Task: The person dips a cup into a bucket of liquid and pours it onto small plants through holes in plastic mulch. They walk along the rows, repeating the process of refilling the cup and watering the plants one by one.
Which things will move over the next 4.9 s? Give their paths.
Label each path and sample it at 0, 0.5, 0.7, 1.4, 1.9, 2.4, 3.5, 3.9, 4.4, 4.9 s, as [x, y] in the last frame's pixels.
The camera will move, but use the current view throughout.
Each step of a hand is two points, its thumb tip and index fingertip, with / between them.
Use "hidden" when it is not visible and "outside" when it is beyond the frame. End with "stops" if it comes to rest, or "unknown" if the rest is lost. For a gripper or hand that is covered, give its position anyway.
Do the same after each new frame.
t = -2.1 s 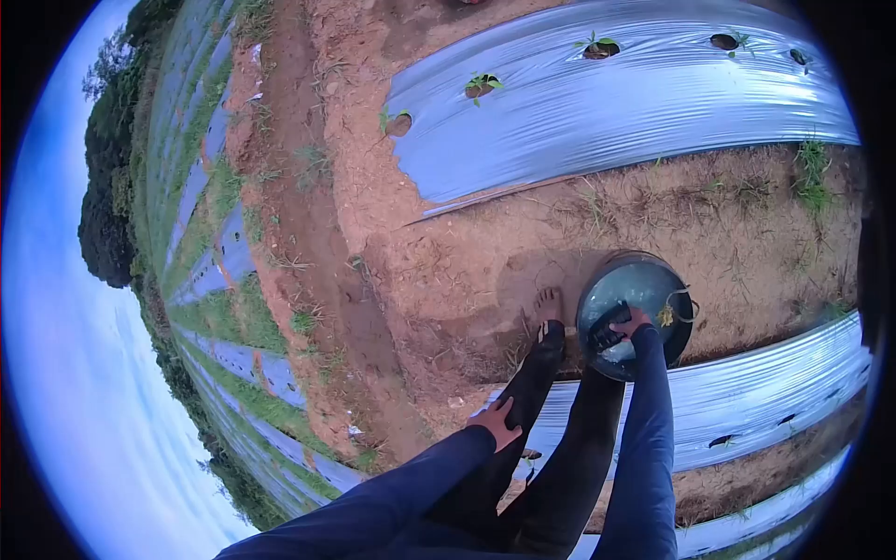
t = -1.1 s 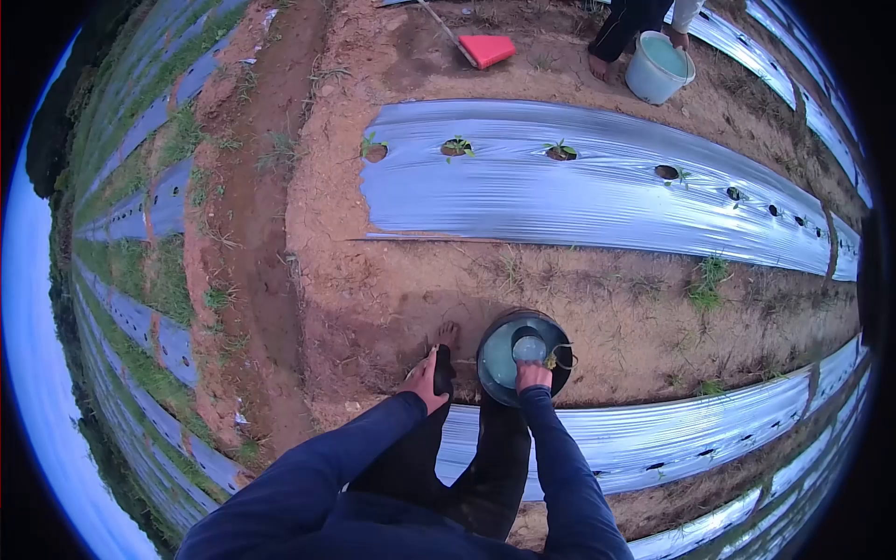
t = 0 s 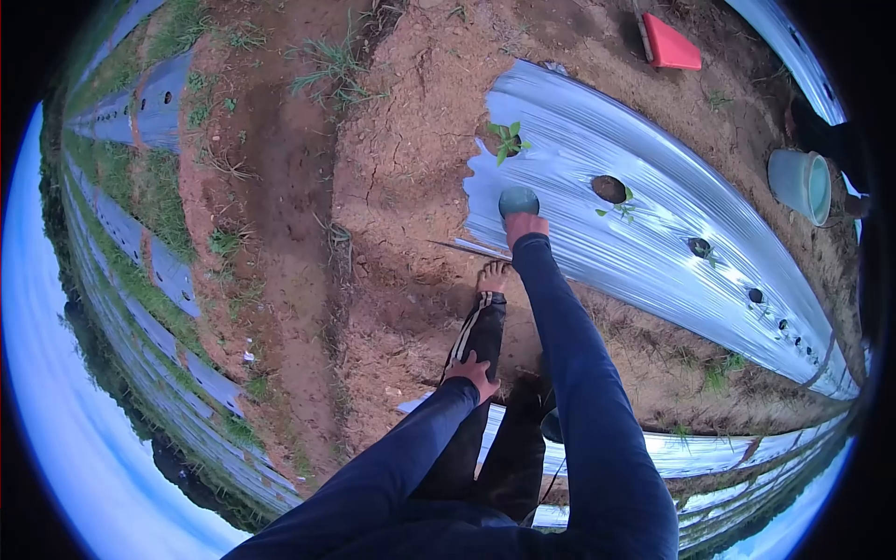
black plastic cup: [519, 206] [525, 196] [549, 205] [586, 229] [663, 291] [695, 307] [756, 335] [776, 339] [780, 351] [779, 352]
left hand: [497, 382]/[486, 361] [498, 377]/[486, 358] [495, 377]/[485, 359] [496, 377]/[487, 360] [524, 377]/[512, 359] [575, 410]/[560, 394] [656, 374]/[652, 366] [730, 434]/[723, 416] [742, 436]/[741, 412] [742, 437]/[740, 415]
right hand: [515, 224]/[513, 226] [518, 214]/[519, 216] [534, 220]/[537, 219] [570, 227]/[579, 230] [652, 289]/[655, 295] [699, 287]/[699, 292] [768, 319]/[761, 326] [776, 342]/[771, 344] [787, 340]/[780, 345] [789, 338]/[785, 342]

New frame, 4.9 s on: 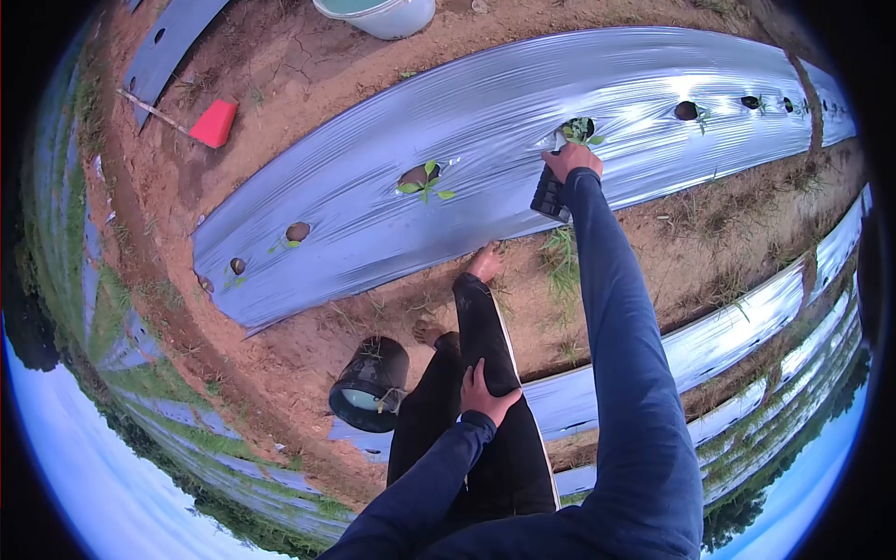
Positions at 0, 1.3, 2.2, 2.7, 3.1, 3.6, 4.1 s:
black plastic cup: [554, 189] [576, 413] [522, 476] [539, 504] [539, 511] [637, 479] [761, 403]
black bucket: [370, 385] [370, 385] [365, 407] [370, 414] [388, 407] [542, 350] [756, 241]
left hand: [518, 391]/[480, 358] [410, 427]/[409, 422] [355, 427]/[346, 425] [371, 451]/[364, 441] [394, 450]/[381, 452] [624, 383]/[593, 395] [803, 279]/[786, 272]
right hand: [544, 153]/[565, 159] [567, 422]/[584, 419] [505, 479]/[519, 472] [530, 505]/[539, 502] [530, 513]/[533, 509] [643, 478]/[637, 477] [762, 403]/[760, 401]

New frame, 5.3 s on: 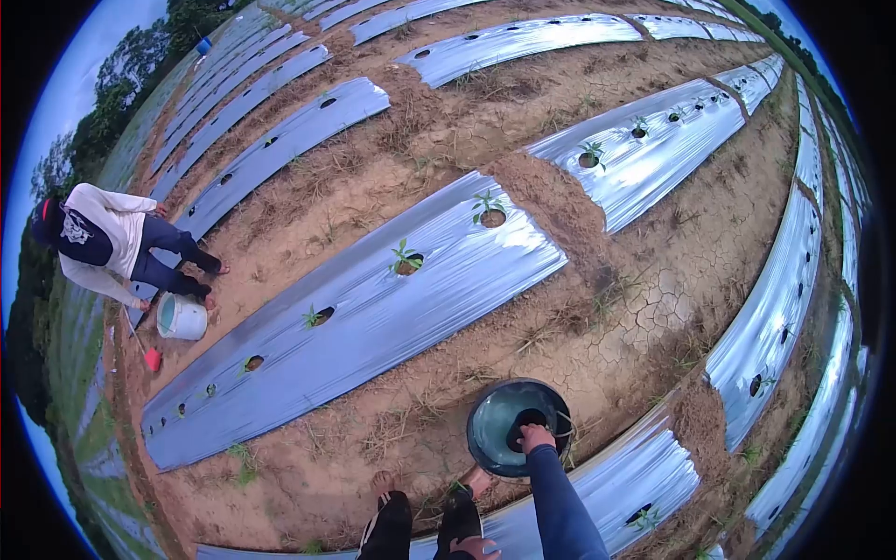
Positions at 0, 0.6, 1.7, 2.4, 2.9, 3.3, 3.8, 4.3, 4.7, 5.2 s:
black plastic cup: [528, 428] [519, 415] [290, 392] [247, 373] [262, 359] [285, 355] [290, 334] [388, 294] [410, 272] [473, 246]
left hand: [496, 554]/[498, 543] [496, 538]/[495, 535] [300, 519]/[298, 508] [284, 498]/[286, 493] [283, 492]/[284, 487] [282, 484]/[284, 480] [284, 471]/[285, 467] [392, 417]/[388, 393] [421, 393]/[416, 382] [435, 383]/[429, 376]
right hand: [518, 441]/[523, 432] [512, 416]/[511, 419] [293, 407]/[297, 405] [244, 382]/[249, 376] [255, 360]/[264, 359] [277, 341]/[289, 342] [280, 333]/[293, 335] [375, 279]/[387, 284] [396, 272]/[409, 276] [461, 229]/[474, 232]

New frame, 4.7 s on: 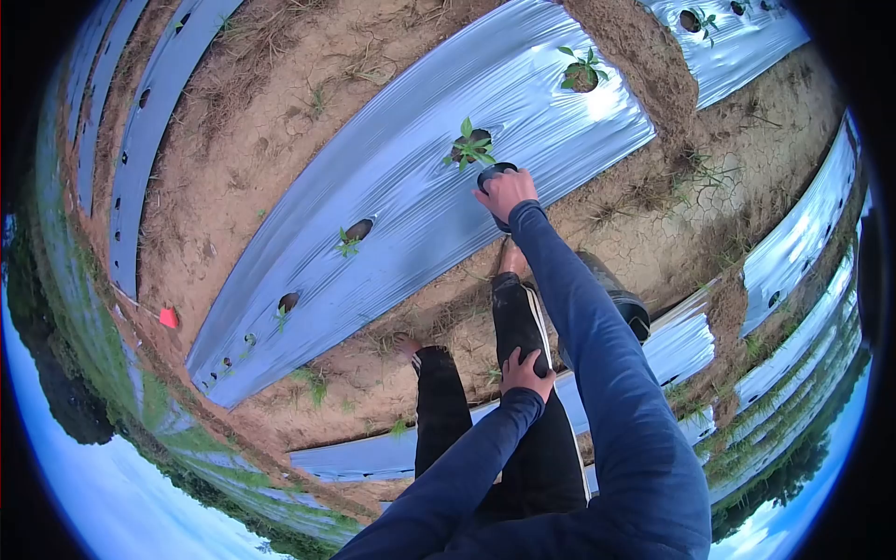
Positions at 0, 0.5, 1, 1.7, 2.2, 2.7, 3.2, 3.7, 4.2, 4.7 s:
black plastic cup: [498, 189] [589, 151] [626, 156] [475, 377] [462, 442] [768, 278] [836, 135] hidden hidden hidden
black bucket: [616, 301] [616, 301] [616, 301] [587, 319] [612, 342] [646, 350] [769, 340] [860, 231] hidden hidden
left hand: [549, 371]/[536, 351] [563, 358]/[550, 342] [557, 345]/[546, 331] [493, 383]/[468, 346] [484, 446]/[451, 409] [745, 310]/[803, 182] unknown
right hand: [477, 192]/[496, 193] [569, 121]/[586, 125] [609, 133]/[623, 145] [606, 368]/[592, 372] [635, 386]/[623, 389] [666, 354]/[645, 358] [774, 364]/[769, 361] unknown

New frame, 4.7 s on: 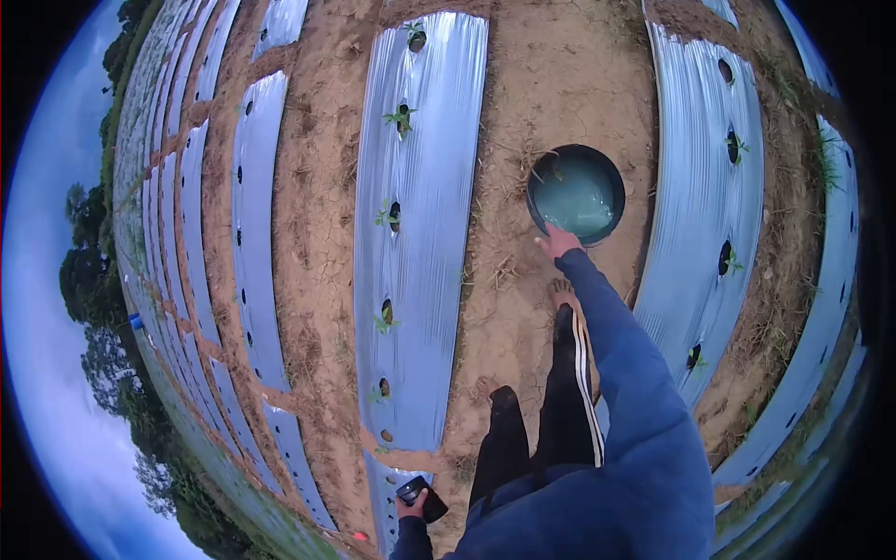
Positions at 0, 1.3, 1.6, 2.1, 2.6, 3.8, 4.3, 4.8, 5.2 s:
black plastic cup: [421, 500] hidden [547, 194] [495, 327] [396, 430] [387, 430] [385, 407] [384, 395] [388, 321]
left hand: [427, 486]/[404, 482] [578, 348]/[562, 334] [565, 361]/[553, 351] [499, 433]/[493, 426] [465, 475]/[464, 469] [461, 468]/[465, 463] [466, 466]/[469, 461] [462, 458]/[462, 453] [481, 424]/[481, 421]
right hand: [537, 239]/[546, 228] [560, 199]/[567, 198] [558, 211]/[560, 204] [503, 339]/[506, 337] [405, 433]/[404, 432] [391, 434]/[391, 431] [386, 412]/[385, 407] [386, 400]/[388, 395] [394, 330]/[395, 324]

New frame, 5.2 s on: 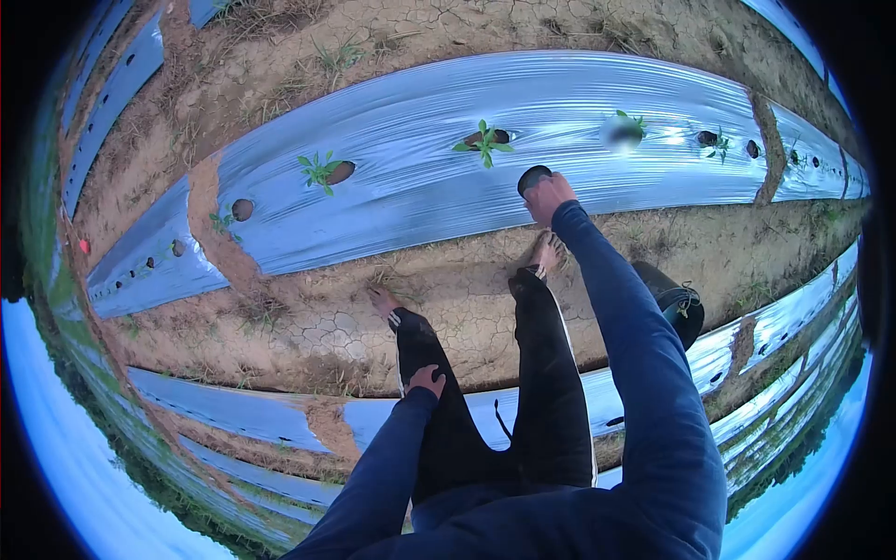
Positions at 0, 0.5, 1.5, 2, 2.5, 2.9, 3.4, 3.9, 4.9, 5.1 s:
black plastic cup: [536, 188] [558, 166] [641, 182] [707, 174] [714, 155] [728, 178] [692, 335] [675, 315] [772, 205] [770, 188]
left hand: [444, 376]/[436, 365] [581, 330]/[573, 316] [543, 321]/[537, 312] [705, 326]/[687, 287] [725, 310]/[706, 275] [719, 319]/[702, 283] [693, 339]/[687, 302] [688, 346]/[687, 309] [763, 301]/[758, 277] [768, 296]/[763, 275]
right hand: [528, 205]/[538, 201] [551, 176]/[554, 177] [632, 159]/[639, 168] [705, 155]/[706, 168] [720, 133]/[717, 145] [724, 184]/[724, 186] [688, 336]/[690, 336] [677, 313]/[672, 313] [772, 198]/[771, 201] [771, 176]/[768, 181]

